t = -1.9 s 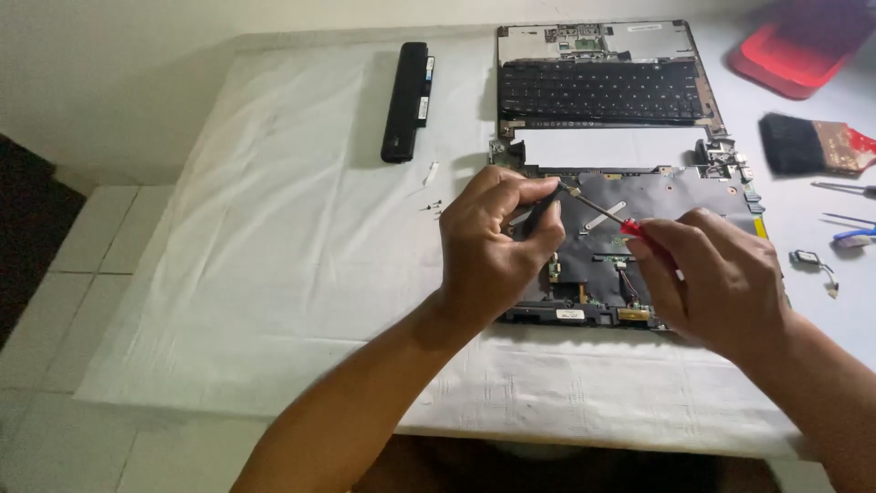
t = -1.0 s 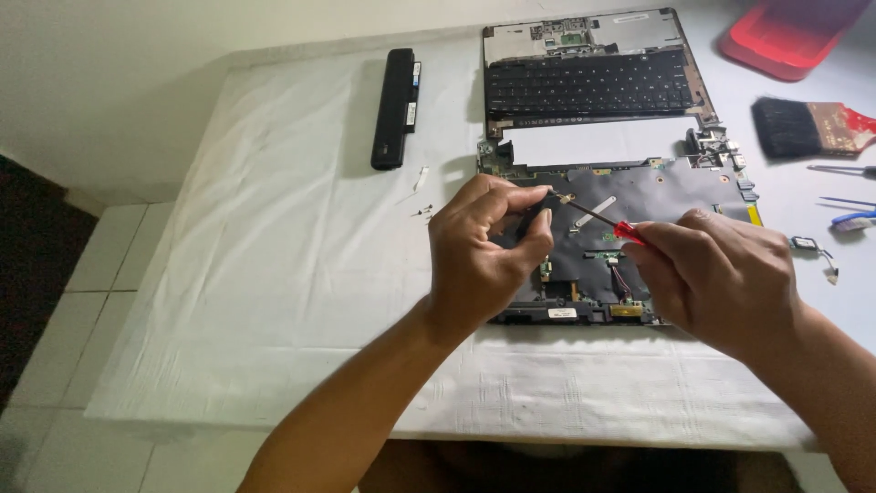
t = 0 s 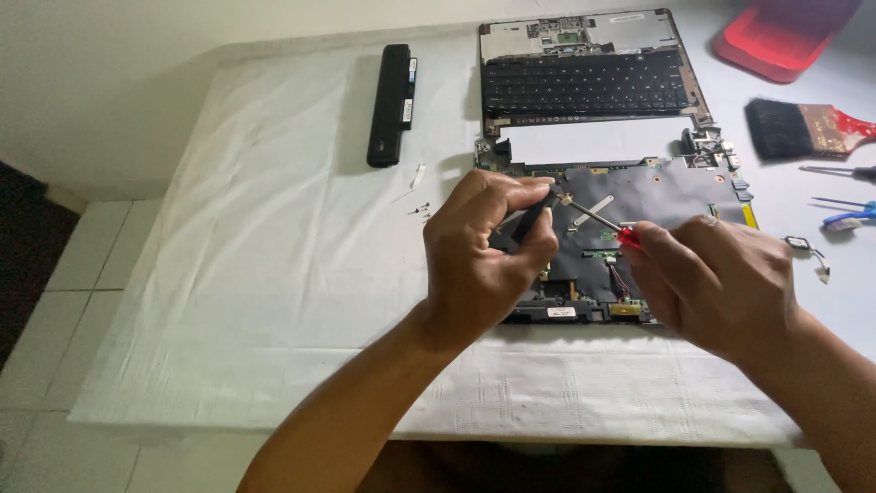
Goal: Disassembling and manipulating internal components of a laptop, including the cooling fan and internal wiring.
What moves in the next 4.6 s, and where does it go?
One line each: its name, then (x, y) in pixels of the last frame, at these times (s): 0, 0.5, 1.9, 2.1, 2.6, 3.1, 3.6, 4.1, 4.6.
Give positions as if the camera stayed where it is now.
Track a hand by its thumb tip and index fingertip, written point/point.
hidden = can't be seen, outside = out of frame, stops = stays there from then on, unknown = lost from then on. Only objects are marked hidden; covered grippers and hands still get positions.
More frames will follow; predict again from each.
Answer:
black laptop cooling fan with green sticker: (531, 219) (531, 214) (530, 203) (548, 211) (561, 222) (580, 231) (562, 245) (562, 295) (562, 264)
small screwdriver with translucent red handle: (626, 236) (626, 230) (779, 133) (866, 148) (838, 181) stops
left hand: (548, 210)/(546, 193) (547, 210)/(551, 184) (533, 204)/(534, 173) (544, 210)/(549, 181) (551, 221)/(556, 198) (569, 233)/(564, 205) (543, 233)/(553, 185) (569, 273)/(556, 179) (545, 250)/(561, 184)
right hand: (631, 253)/(634, 229) (632, 244)/(638, 235) (771, 141)/(781, 132) (868, 156)/(864, 147) outside/(867, 162) (638, 208)/(626, 180) (605, 258)/(594, 195) (598, 316)/(549, 256) (574, 296)/(567, 230)

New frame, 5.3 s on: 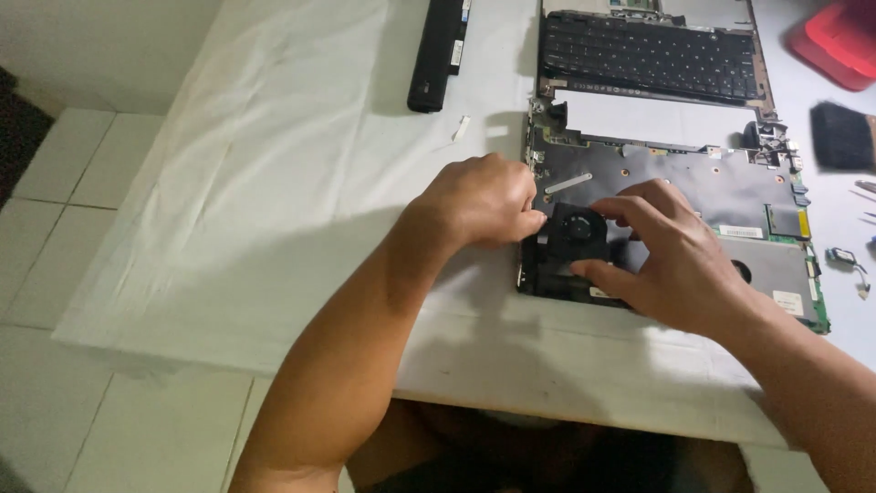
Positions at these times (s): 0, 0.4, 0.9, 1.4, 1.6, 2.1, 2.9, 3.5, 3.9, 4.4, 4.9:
black laptop cooling fan with green sticker: (576, 233) (577, 240) (573, 248) (586, 219) (618, 212) (623, 197) (586, 235) (562, 246) stops
left hand: (531, 218)/(508, 227) (525, 227)/(504, 227) (519, 227)/(505, 232) (552, 212)/(567, 184) (591, 227)/(588, 223) (601, 209)/(569, 224) (533, 244)/(503, 241) (517, 242)/(499, 242) (518, 245)/(497, 243) (516, 246)/(496, 244) (509, 240)/(492, 239)
right hand: (582, 270)/(594, 204) (585, 278)/(595, 219) (582, 287)/(586, 223) (617, 245)/(595, 213) (665, 207)/(618, 232) (612, 237)/(649, 168) (597, 273)/(597, 205) (582, 277)/(575, 218) (582, 272)/(573, 220) (602, 261)/(592, 222) (587, 269)/(575, 230)

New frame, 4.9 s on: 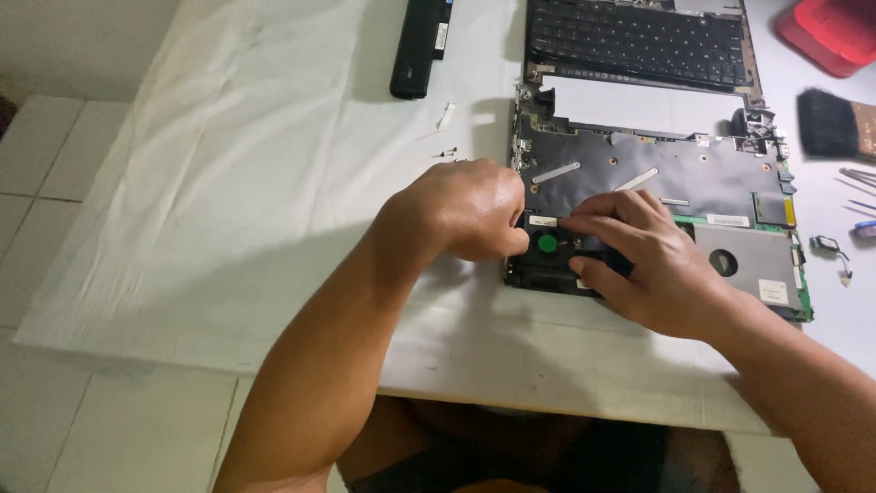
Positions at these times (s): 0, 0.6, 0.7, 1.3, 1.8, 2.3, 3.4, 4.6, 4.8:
left hand: (498, 234)/(481, 233) (554, 242)/(557, 218) (561, 249)/(566, 219) (556, 266)/(546, 230) (557, 265)/(564, 218) (553, 263)/(564, 217) (555, 266)/(570, 219) (553, 264)/(560, 228) (554, 264)/(560, 228)
right hand: (577, 263)/(565, 223) (576, 264)/(563, 221) (583, 256)/(567, 219) (621, 227)/(607, 198) (608, 232)/(604, 206) (598, 233)/(585, 220) (624, 224)/(602, 202) (584, 243)/(586, 229) (582, 245)/(582, 231)

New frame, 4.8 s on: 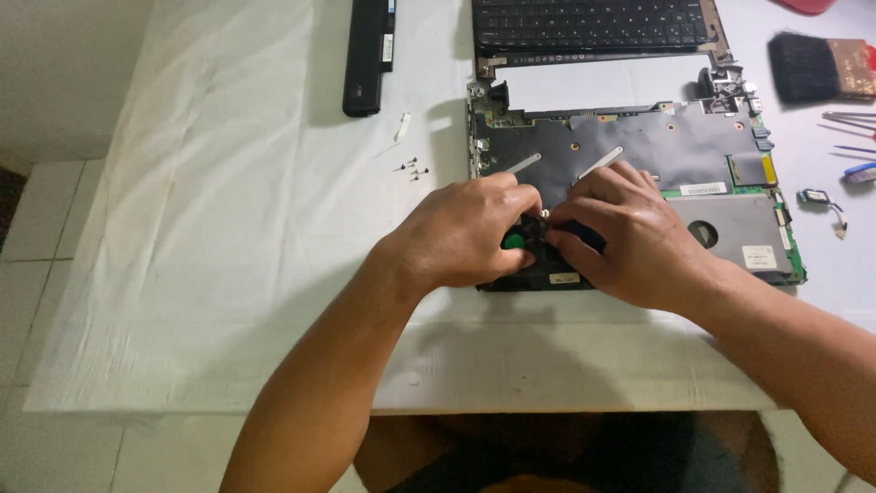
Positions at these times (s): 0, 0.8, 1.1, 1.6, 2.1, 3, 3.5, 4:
black laptop cooling fan with green sticker: (517, 240) (517, 240) (517, 241) (527, 243) (533, 237) (519, 228) (512, 226) (511, 223)
left hand: (526, 259)/(528, 221) (528, 259)/(528, 222) (529, 263)/(532, 218) (529, 255)/(519, 228) (535, 244)/(525, 228) (516, 221)/(533, 219) (518, 229)/(541, 219) (519, 227)/(542, 214)
right hand: (552, 235)/(550, 221) (555, 232)/(556, 220) (557, 234)/(561, 215) (551, 231)/(549, 215) (570, 222)/(562, 192) (553, 223)/(559, 207) (548, 224)/(551, 206) (545, 224)/(555, 199)

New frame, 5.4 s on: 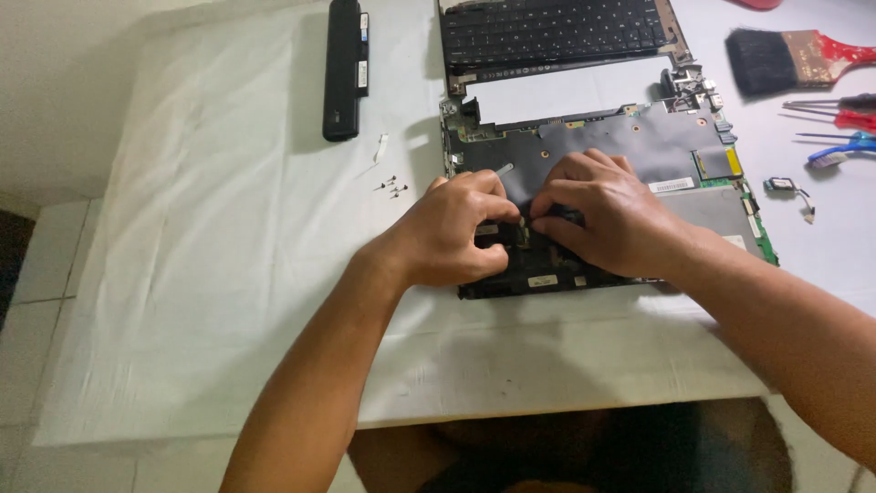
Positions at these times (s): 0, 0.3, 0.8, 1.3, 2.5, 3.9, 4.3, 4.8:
small screwdriver with translucent blue handle: (851, 137) (851, 137) (836, 138) (771, 95) (479, 165) (508, 192) (531, 170) (522, 180)
left hand: (498, 251)/(522, 225) (500, 245)/(519, 226) (520, 226)/(511, 233) (516, 222)/(513, 229) (535, 254)/(509, 226) (507, 239)/(506, 229) stops
right hand: (541, 228)/(541, 214) (632, 123)/(632, 122) (835, 136)/(827, 146) (758, 44)/(796, 20) (522, 172)/(510, 145) (512, 221)/(517, 200) (529, 197)/(527, 186) (519, 204)/(522, 189)

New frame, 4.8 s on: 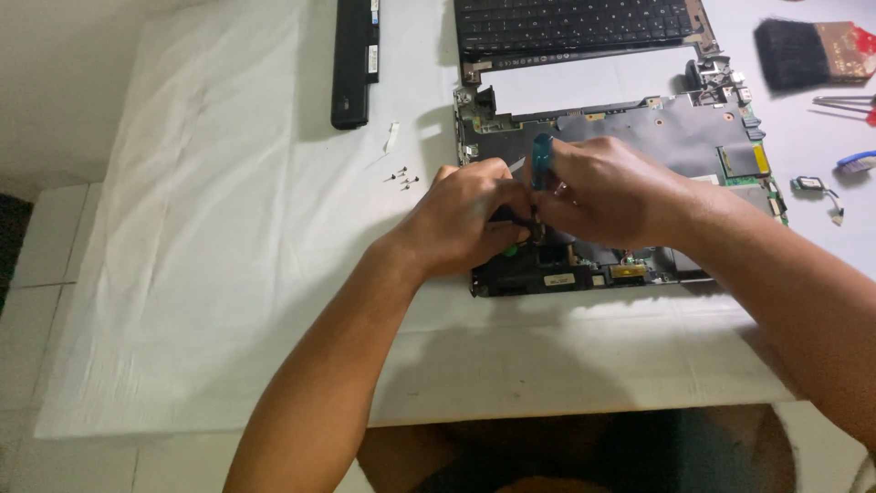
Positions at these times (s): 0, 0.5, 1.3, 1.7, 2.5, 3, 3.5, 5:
small screwdriver with translucent blue handle: (539, 174) (551, 167) (554, 174) (551, 180) (586, 130) outside (859, 146) hidden
screwdriver with red and black handle: (857, 101) (857, 101) (857, 101) (857, 101) (857, 101) (857, 101) outside hidden
left hand: (522, 234)/(524, 223) (525, 234)/(524, 223) (523, 235)/(527, 219) (523, 236)/(527, 221) (521, 235)/(526, 219) (521, 233)/(524, 225) (503, 221)/(524, 216) (380, 162)/(392, 171)
right hand: (535, 198)/(538, 183) (539, 192)/(549, 185) (548, 201)/(549, 190) (546, 205)/(548, 196) (575, 155)/(570, 144) (865, 74)/outside outside unknown

